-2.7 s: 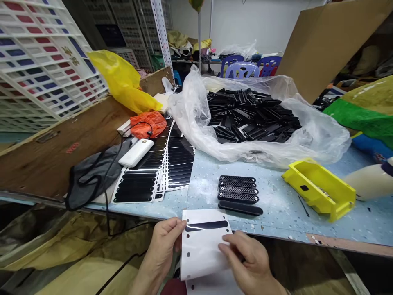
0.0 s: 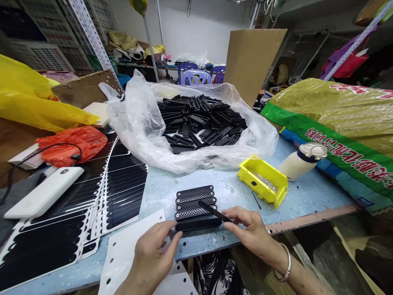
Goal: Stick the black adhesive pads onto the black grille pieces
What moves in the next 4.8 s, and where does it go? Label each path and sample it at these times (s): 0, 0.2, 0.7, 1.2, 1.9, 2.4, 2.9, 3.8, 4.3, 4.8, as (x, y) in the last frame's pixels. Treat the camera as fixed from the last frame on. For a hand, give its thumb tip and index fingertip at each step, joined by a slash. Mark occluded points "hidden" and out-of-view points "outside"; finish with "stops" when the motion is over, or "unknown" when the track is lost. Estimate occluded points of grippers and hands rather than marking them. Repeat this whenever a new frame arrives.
black adhesive pad: (214, 211) (208, 217) (205, 203) (199, 214) (195, 215) stops
left hand: (181, 234)/(180, 224) (183, 235)/(185, 229) (177, 218)/(178, 215) (180, 223)/(183, 214) (180, 220)/(183, 213) (181, 220)/(183, 212) (181, 219)/(183, 212) (182, 217)/(182, 212) (180, 212)/(182, 213) (184, 214)/(182, 212)
right hand: (226, 222)/(223, 218) (221, 227)/(217, 224) (217, 210)/(215, 207) (216, 214)/(212, 212) (211, 214)/(209, 216) (210, 214)/(209, 217) (211, 214)/(209, 216) (212, 214)/(216, 221) stops

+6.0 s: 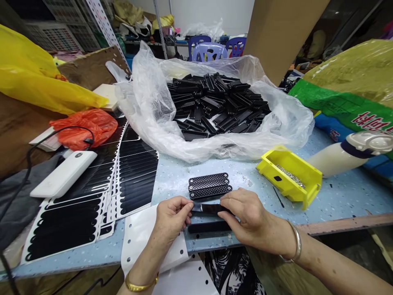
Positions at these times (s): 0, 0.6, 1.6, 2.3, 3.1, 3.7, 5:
black adhesive pad: (210, 209) (211, 204) (210, 205) (211, 205) (212, 204) (214, 205) (225, 204)
black grille piece: hidden hidden (210, 209) (210, 209) (210, 209) (213, 209) (224, 207)
left hand: (196, 203)/(194, 206) (196, 202)/(194, 207) (197, 200)/(195, 206) (197, 200)/(194, 206) (197, 201)/(194, 205) (196, 202)/(195, 201) (218, 208)/(221, 212)
right hand: (224, 209)/(217, 211) (227, 207)/(225, 208) (226, 210)/(225, 205) (229, 211)/(224, 204) (228, 210)/(226, 202) (236, 198)/(233, 207) (223, 205)/(231, 206)

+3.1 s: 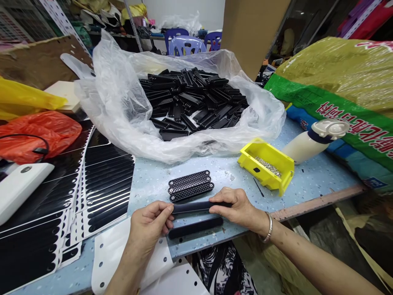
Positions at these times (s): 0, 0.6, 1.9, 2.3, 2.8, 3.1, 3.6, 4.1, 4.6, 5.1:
black adhesive pad: (193, 206) (195, 207) (207, 203) (209, 201) (204, 203) (206, 203) (208, 203) (208, 201) (193, 209) (198, 208)
black grille piece: (193, 211) (195, 211) (207, 206) (209, 204) (204, 205) (206, 206) (208, 206) (208, 204) (193, 213) (198, 211)
left hand: (177, 205)/(175, 209) (174, 207)/(175, 206) (200, 209)/(203, 212) (201, 207)/(203, 209) (200, 207)/(205, 208) (201, 208)/(206, 209) (201, 207)/(210, 207) (203, 209)/(213, 209) (170, 218)/(177, 213) (193, 205)/(177, 215)
right hand: (210, 210)/(208, 202) (217, 196)/(215, 205) (205, 205)/(213, 205) (215, 205)/(212, 196) (212, 209)/(209, 216) (215, 208)/(211, 212) (218, 205)/(219, 216) (211, 199)/(213, 205) (211, 200)/(215, 208) (212, 201)/(214, 210)

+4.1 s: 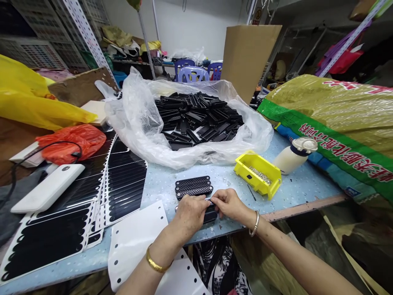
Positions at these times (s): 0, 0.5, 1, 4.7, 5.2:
black adhesive pad: (208, 201) (195, 207) (198, 206) (178, 227) (178, 227)
black grille piece: (208, 203) (195, 210) (198, 208) (178, 229) (178, 229)
left hand: (203, 206)/(212, 207) (177, 210)/(182, 208) (195, 202)/(182, 211) (108, 239)/(109, 222) (97, 209)/(85, 197)

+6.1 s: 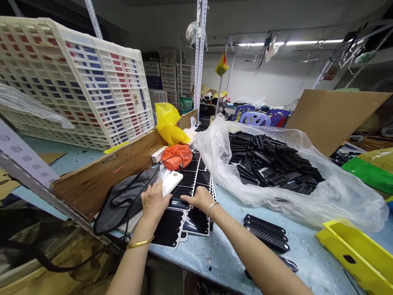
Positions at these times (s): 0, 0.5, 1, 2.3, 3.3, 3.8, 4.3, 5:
sheet of black adhesive pads: (187, 180) (195, 190) (205, 202) (209, 217) (210, 216) (207, 212) (204, 208) (204, 208)
black adhesive pad: hidden hidden (213, 242) (212, 279) (232, 277) (304, 276) (277, 265) (276, 244)
left hand: (169, 192)/(164, 179) (172, 190)/(166, 179) (185, 214)/(179, 204) (198, 273)/(197, 278) (201, 269)/(198, 281) (219, 259)/(216, 276) (258, 242)/(250, 255) (265, 234)/(258, 253)

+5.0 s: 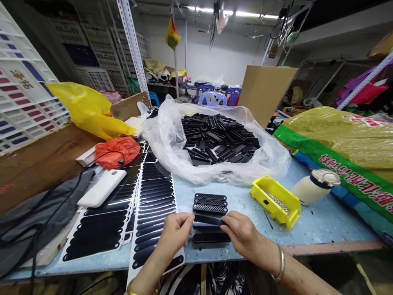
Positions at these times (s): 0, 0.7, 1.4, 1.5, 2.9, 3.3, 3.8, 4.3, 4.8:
black adhesive pad: (208, 220) (212, 210) stops
left hand: (199, 214)/(193, 233) (196, 213)/(197, 211) (197, 213)/(199, 209) (198, 213)/(199, 209) (198, 213)/(199, 209) (198, 207)/(199, 208) (200, 207)/(199, 208) (201, 204)/(198, 209) (203, 206)/(199, 209)
right hand: (225, 224)/(218, 223) (227, 211)/(223, 211) (222, 211)/(219, 212) (222, 211)/(219, 211) (221, 212)/(219, 215) (221, 212)/(219, 215) stops

